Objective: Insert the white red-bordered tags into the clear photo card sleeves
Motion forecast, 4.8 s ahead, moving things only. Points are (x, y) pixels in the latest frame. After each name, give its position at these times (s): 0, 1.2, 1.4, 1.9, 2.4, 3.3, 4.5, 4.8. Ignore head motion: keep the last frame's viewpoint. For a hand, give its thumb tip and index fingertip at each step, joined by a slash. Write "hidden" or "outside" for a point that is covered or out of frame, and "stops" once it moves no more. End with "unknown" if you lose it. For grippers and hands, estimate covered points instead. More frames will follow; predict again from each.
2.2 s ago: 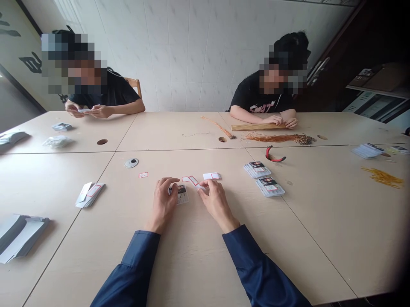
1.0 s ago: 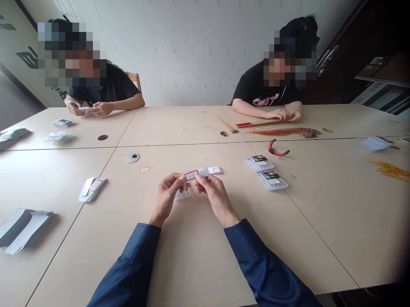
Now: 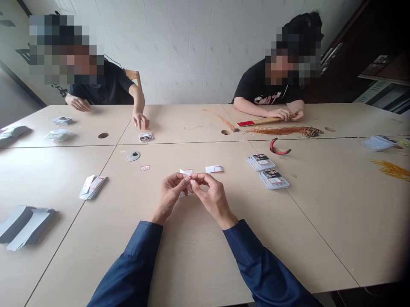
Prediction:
left hand: (190, 177)/(191, 182) (193, 179)/(191, 186) (193, 179)/(191, 186) (193, 180)/(190, 186) (192, 179)/(191, 186) (189, 176)/(188, 183) (185, 173)/(185, 176) (185, 175)/(185, 175)
right hand: (192, 181)/(190, 181) (193, 181)/(191, 186) (192, 181)/(191, 185) (193, 182)/(191, 185) (193, 181)/(191, 185) (191, 182)/(191, 187) (195, 179)/(196, 189) (197, 177)/(195, 178)

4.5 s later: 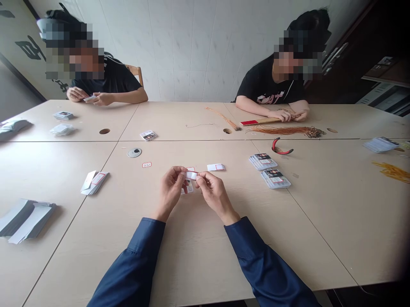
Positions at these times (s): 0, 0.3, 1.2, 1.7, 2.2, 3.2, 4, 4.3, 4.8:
clear plastic case with photo card: (187, 187) (187, 187) (187, 187) (187, 187) (187, 187) (187, 187) (185, 184) (182, 175) (199, 171)
white red-bordered tag: (192, 175) (191, 173) (197, 173) (196, 172) (196, 173) (194, 173) (203, 173) (206, 171) (200, 174)
white tag backing strip: (193, 176) (193, 173) (205, 176) (206, 178) (206, 179) (207, 177) (214, 175) (216, 174) (208, 178)
left hand: (187, 169)/(187, 173) (188, 171)/(188, 172) (199, 177)/(197, 171) (197, 174)/(195, 172) (197, 175)/(195, 171) (196, 175)/(192, 168) (182, 192)/(175, 174) (185, 183)/(172, 168) (198, 179)/(187, 164)
right hand: (197, 176)/(198, 186) (200, 174)/(197, 175) (198, 174)/(196, 173) (197, 174)/(196, 174) (196, 174)/(196, 175) (197, 173)/(193, 174) (201, 171)/(198, 171) (203, 171)/(200, 171) (197, 175)/(196, 175)

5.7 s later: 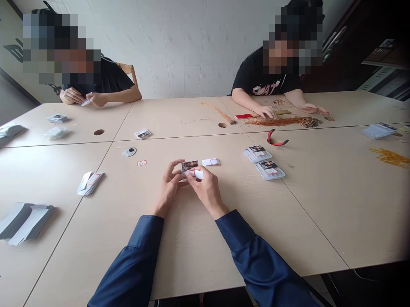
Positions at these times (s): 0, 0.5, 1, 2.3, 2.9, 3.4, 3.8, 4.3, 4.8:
white tag backing strip: (199, 175) (199, 175) (198, 175) (198, 175) (198, 174) (198, 174) (198, 175) (193, 174) (190, 171)
right hand: (187, 174)/(189, 175) (187, 174)/(190, 174) (188, 174)/(190, 175) (187, 174)/(190, 173) (188, 174)/(189, 174) (188, 174)/(190, 173) (188, 174)/(190, 173) (192, 168)/(189, 174) (201, 168)/(200, 169)

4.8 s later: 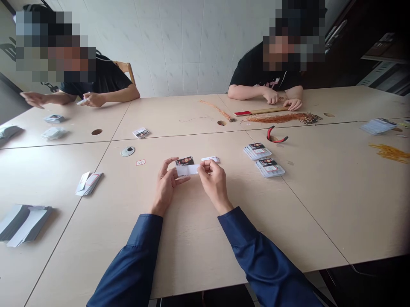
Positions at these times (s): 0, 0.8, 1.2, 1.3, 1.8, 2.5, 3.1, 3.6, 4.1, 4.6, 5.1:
white tag backing strip: (189, 170) (229, 149) stops
left hand: (179, 171)/(178, 159) (186, 172)/(180, 160) (187, 171)/(180, 160) (187, 171)/(180, 161) (188, 171)/(180, 162) (189, 171)/(181, 162) (186, 171)/(179, 160) (188, 170)/(180, 160) (188, 172)/(180, 159) (177, 170)/(180, 156) (181, 168)/(181, 156)
right hand: (200, 167)/(199, 168) (189, 172)/(191, 174) (191, 171)/(192, 174) (191, 171)/(192, 174) (190, 171)/(192, 174) (191, 172)/(193, 174) (191, 170)/(196, 173) (191, 167)/(197, 166) (194, 167)/(194, 167) stops

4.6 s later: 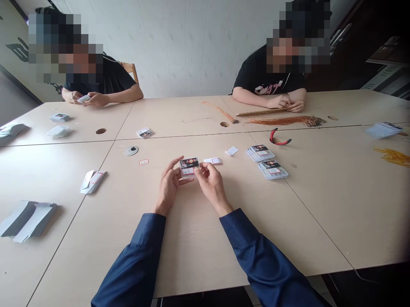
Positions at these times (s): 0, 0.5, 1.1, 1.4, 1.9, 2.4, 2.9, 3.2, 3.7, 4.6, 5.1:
clear plastic case with photo card: (190, 167) (189, 166) (254, 153) (273, 166) stops
clear plastic case with photo card: (145, 133) (145, 133) (145, 133) (145, 133) (145, 133) (145, 133) (145, 133) (145, 133) (145, 133) (196, 168) (188, 172)
white red-bordered tag: (188, 171) (187, 171) (250, 155) (275, 172) (273, 172) (275, 169) stops
left hand: (181, 170)/(184, 156) (184, 168)/(184, 156) (181, 163)/(181, 156) (183, 164)/(182, 156) (183, 165)/(183, 157) (184, 166)/(183, 157) (171, 163)/(170, 156) (148, 148)/(147, 141) (146, 139)/(139, 125) (204, 178)/(188, 158) (181, 165)/(193, 165)
right hand: (196, 168)/(197, 167) (196, 166)/(197, 167) (266, 153)/(265, 151) (291, 165)/(287, 163) (264, 175)/(288, 164) (266, 169)/(293, 159) (223, 175)/(222, 180) (223, 177)/(221, 182) (222, 175)/(221, 181) (208, 164)/(201, 167) (203, 162)/(194, 167)

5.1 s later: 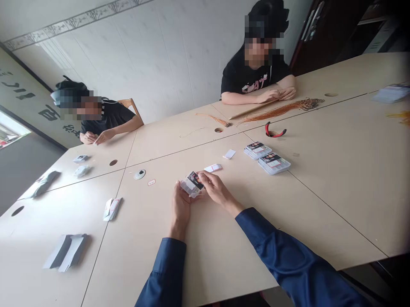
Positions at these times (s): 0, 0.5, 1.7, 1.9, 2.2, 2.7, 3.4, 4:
right hand: (199, 174)/(193, 180) (201, 172)/(196, 171) (190, 192)/(193, 197) stops

